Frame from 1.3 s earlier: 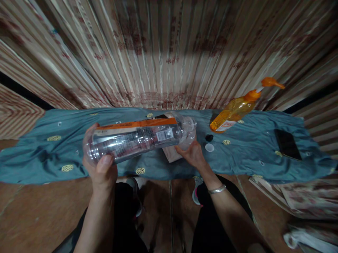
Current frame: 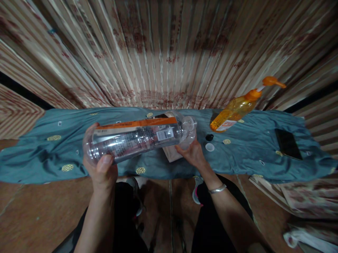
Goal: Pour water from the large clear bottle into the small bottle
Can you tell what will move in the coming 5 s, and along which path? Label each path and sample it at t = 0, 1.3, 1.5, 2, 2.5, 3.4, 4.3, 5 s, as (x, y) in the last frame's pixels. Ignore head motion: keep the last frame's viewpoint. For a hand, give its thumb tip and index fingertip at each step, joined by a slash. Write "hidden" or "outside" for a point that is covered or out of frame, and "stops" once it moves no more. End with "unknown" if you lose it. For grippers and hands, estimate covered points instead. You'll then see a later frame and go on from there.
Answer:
left hand: (112, 158)/(95, 127) (116, 158)/(103, 126) (115, 158)/(104, 129) (114, 157)/(103, 129) (113, 157)/(101, 130) (114, 158)/(100, 131) (115, 157)/(104, 126) (114, 157)/(101, 129)

